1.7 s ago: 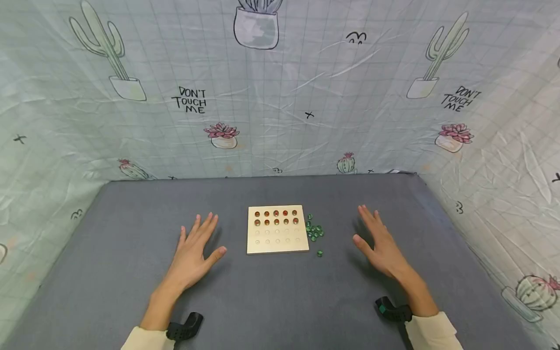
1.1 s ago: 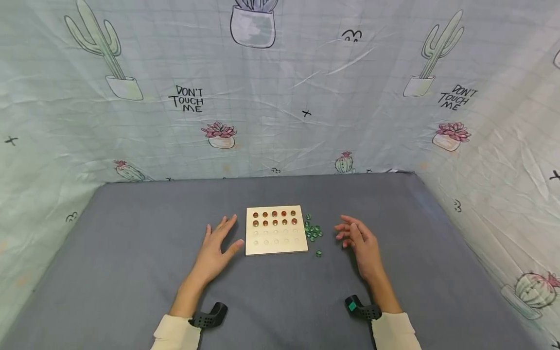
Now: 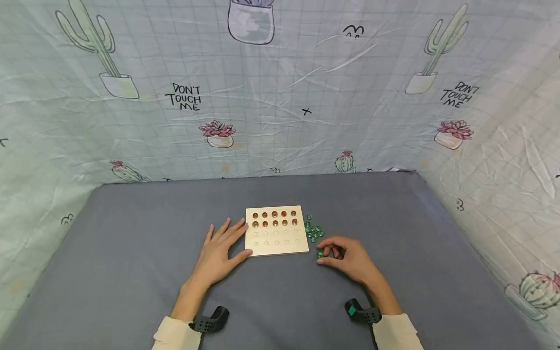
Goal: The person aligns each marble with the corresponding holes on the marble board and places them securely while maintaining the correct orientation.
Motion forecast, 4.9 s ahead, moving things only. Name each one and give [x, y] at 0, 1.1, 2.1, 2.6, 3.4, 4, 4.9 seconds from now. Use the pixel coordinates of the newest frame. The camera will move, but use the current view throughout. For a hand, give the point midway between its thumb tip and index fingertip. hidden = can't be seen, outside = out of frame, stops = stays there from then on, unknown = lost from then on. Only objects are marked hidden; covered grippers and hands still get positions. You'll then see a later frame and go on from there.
green glass marble: [319, 255] [320, 254] [319, 254] [319, 253] [316, 243] [279, 227] [255, 236]
right hand: [316, 256] [316, 256] [315, 257] [315, 256] [312, 246] [274, 228] [250, 239]

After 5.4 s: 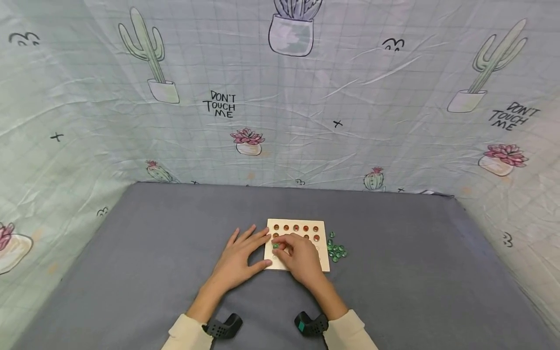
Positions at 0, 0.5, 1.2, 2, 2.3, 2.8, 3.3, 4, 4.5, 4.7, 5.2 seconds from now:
green glass marble: [332, 234] [332, 234] [332, 234] [332, 234] [332, 234] [332, 234] [332, 234] [332, 234] [333, 233] [335, 230] [336, 222]
right hand: [271, 248] [269, 246] [282, 233] [345, 219] [341, 224] [334, 233] [331, 236] [330, 236] [331, 235] [333, 232] [333, 223]

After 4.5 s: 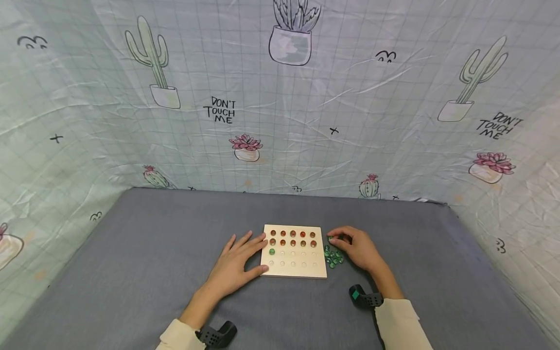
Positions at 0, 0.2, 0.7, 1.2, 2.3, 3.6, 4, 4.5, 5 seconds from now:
green glass marble: [330, 238] [332, 236] [332, 226] [321, 226] [286, 244] [283, 249] stops
right hand: [328, 239] [329, 237] [329, 227] [319, 227] [283, 245] [280, 251] [280, 251] [298, 236] [327, 239]

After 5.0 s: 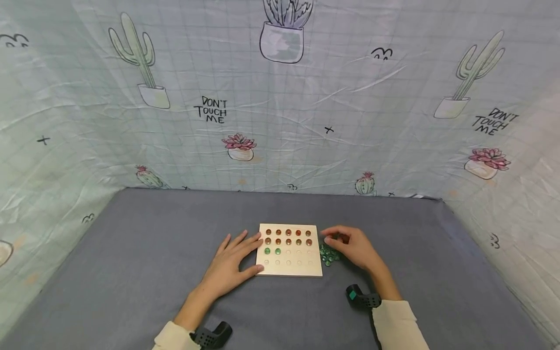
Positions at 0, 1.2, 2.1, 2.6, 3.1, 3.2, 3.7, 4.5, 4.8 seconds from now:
right hand: [322, 239] [338, 251] [335, 255] stops

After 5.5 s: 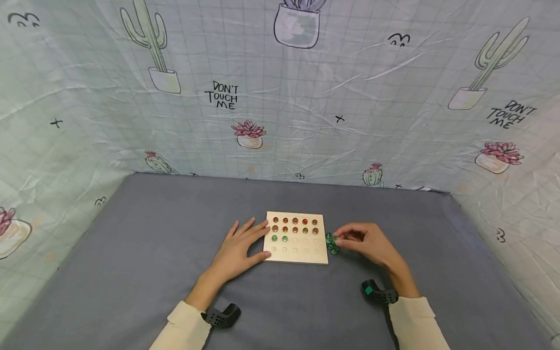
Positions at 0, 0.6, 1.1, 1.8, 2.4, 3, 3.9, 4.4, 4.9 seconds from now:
green glass marble: [335, 238] [315, 235] [304, 237] [299, 239] stops
right hand: [335, 241] [314, 236] [302, 241] [296, 243] [295, 241] [302, 238] [339, 230] [340, 236] [339, 240]

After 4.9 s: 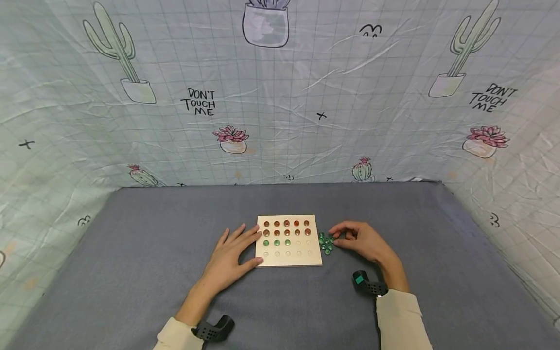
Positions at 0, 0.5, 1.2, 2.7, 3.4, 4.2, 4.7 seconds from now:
green glass marble: [332, 238] [332, 239] [331, 238] [313, 233] [303, 236] [299, 240] [298, 241]
right hand: [330, 239] [329, 241] [329, 241] [313, 236] [301, 239] [296, 243] [296, 243]

